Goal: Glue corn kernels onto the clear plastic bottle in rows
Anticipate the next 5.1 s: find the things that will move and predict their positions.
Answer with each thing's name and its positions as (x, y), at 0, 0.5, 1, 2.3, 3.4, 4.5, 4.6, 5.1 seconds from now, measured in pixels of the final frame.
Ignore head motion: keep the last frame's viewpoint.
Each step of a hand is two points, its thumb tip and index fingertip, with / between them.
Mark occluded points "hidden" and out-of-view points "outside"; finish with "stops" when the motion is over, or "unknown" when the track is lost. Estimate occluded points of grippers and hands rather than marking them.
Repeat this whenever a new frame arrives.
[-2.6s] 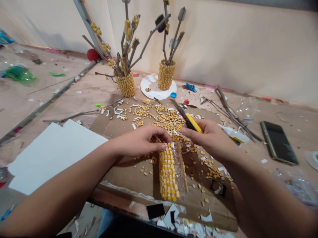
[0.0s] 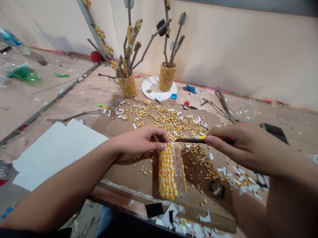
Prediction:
clear plastic bottle partly covered in corn kernels: (171, 171) (172, 176) (163, 174) (166, 173) stops
yellow and black utility knife: (204, 139) (205, 142) (205, 145) (221, 119) (214, 160) (194, 151) (197, 158) (191, 149)
left hand: (168, 148)/(169, 148) (172, 157)/(170, 155) (167, 145)/(165, 147) (145, 121)/(146, 124) (134, 134)/(130, 133) (176, 144)/(168, 146) (178, 148)/(170, 147) (174, 144)/(167, 146)

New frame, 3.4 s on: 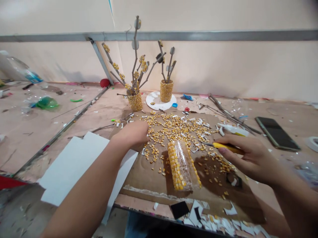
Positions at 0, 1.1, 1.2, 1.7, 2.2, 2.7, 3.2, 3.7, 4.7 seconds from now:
clear plastic bottle partly covered in corn kernels: (183, 166) (183, 166) (183, 166) (183, 166) (183, 166) (183, 166) (183, 166) (183, 166) (188, 170)
yellow and black utility knife: (223, 147) (205, 135) (208, 140) (201, 136) (196, 140) (196, 142) (210, 134) (204, 137) (194, 134)
left hand: (147, 140)/(143, 140) (189, 132)/(182, 138) (192, 134)/(185, 138) (187, 133)/(182, 137) (191, 135)/(187, 139) (190, 139)/(188, 141) (190, 137)/(186, 141) (180, 140)/(182, 139) (178, 152)/(181, 151)
right hand: (217, 149)/(213, 147) (189, 137)/(192, 135) (190, 140)/(190, 135) (188, 140)/(192, 141) (193, 145)/(199, 147) (193, 149)/(197, 150) (192, 134)/(195, 134) (188, 139)/(188, 141) (183, 147)/(185, 142)

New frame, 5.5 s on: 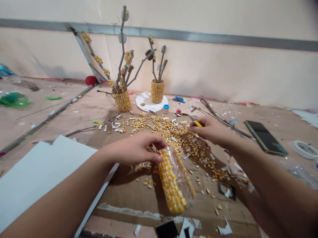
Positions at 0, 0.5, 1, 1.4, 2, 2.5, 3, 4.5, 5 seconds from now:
clear plastic bottle partly covered in corn kernels: (175, 179) (170, 180) (169, 180) (169, 180) (169, 180) (169, 180) (169, 180) (170, 180) (184, 192)
yellow and black utility knife: (196, 123) (185, 132) (183, 133) (181, 133) (207, 155) (210, 156) (206, 157) (202, 167) (202, 166)
left hand: (161, 159)/(166, 152) (148, 161)/(162, 150) (151, 137)/(152, 139) (144, 127)/(140, 135) (133, 130)/(136, 131) (131, 137)/(135, 139) (132, 137)/(133, 141) (149, 166)/(159, 149) (173, 175)/(179, 163)
right hand: (187, 130)/(190, 133) (181, 135)/(179, 138) (178, 136)/(180, 140) (175, 135)/(179, 139) (194, 154)/(205, 163) (197, 156)/(203, 163) (194, 157)/(204, 165) (186, 167)/(190, 173) (187, 167)/(188, 172)

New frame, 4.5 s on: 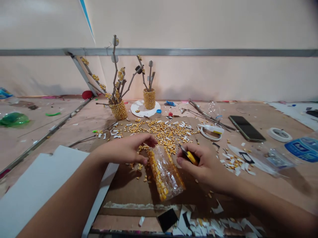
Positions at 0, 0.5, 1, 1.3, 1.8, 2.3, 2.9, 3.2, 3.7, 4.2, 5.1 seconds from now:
clear plastic bottle partly covered in corn kernels: (165, 173) (177, 179) (184, 188) (184, 187) (181, 184) (183, 186) (182, 192) stops
yellow and black utility knife: (189, 156) (190, 155) (191, 151) (190, 152) (209, 129) (203, 141) (208, 141) (207, 144) (202, 146) (204, 159) (191, 167)
left hand: (147, 163)/(154, 148) (166, 166)/(172, 157) (176, 173)/(178, 164) (179, 173)/(179, 164) (171, 168)/(178, 161) (165, 167)/(172, 153) (164, 141)/(161, 141) (165, 139)/(160, 140) (174, 148)/(170, 150) (179, 157)/(179, 159) (174, 162)/(175, 165)
right hand: (177, 159)/(181, 163) (177, 158)/(180, 163) (179, 167)/(179, 156) (178, 168)/(179, 155) (193, 131)/(197, 133) (201, 150)/(196, 149) (206, 150)/(206, 151) (208, 154)/(207, 154) (189, 151)/(191, 152) (185, 158)/(183, 158) (184, 177)/(191, 172)

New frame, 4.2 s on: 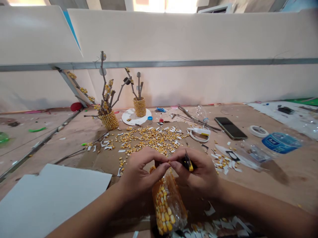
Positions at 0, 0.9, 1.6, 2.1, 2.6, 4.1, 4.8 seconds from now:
yellow and black utility knife: (189, 163) (179, 172) (186, 159) (193, 186) (189, 182) (181, 172) (185, 182)
left hand: (167, 164)/(167, 165) (163, 169)/(163, 173) (163, 172)/(163, 177) (165, 173)/(167, 178) (169, 168)/(167, 174) (158, 183)/(161, 171) (158, 183)/(161, 170)
right hand: (172, 164)/(170, 164) (171, 183)/(180, 177) (174, 165)/(185, 167) (176, 180)/(170, 177) (176, 176)/(168, 174) (178, 176)/(174, 177) (186, 183)/(174, 186)

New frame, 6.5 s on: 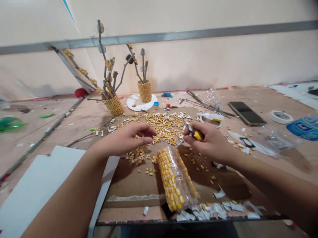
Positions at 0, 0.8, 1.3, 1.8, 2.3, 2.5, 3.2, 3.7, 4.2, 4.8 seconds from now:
yellow and black utility knife: (196, 134) (191, 136) (191, 145) (191, 148) (206, 154) (195, 152) (189, 157) (206, 132) (208, 157) (204, 162)
left hand: (154, 141)/(155, 139) (151, 142)/(151, 146) (171, 136)/(168, 138) (182, 148)/(179, 150) (182, 151)/(180, 154) (181, 148)/(176, 150) (188, 150)/(178, 153) (183, 151)/(176, 155) (183, 153)/(179, 156) (182, 149)/(180, 153)
right hand: (184, 138)/(187, 138) (180, 140)/(193, 144) (183, 153)/(192, 153) (182, 156)/(191, 157) (182, 155)/(187, 155) (183, 161)/(191, 160) (184, 168)/(190, 163) (191, 136)/(199, 141) (187, 154)/(187, 156) (186, 156)/(180, 151)

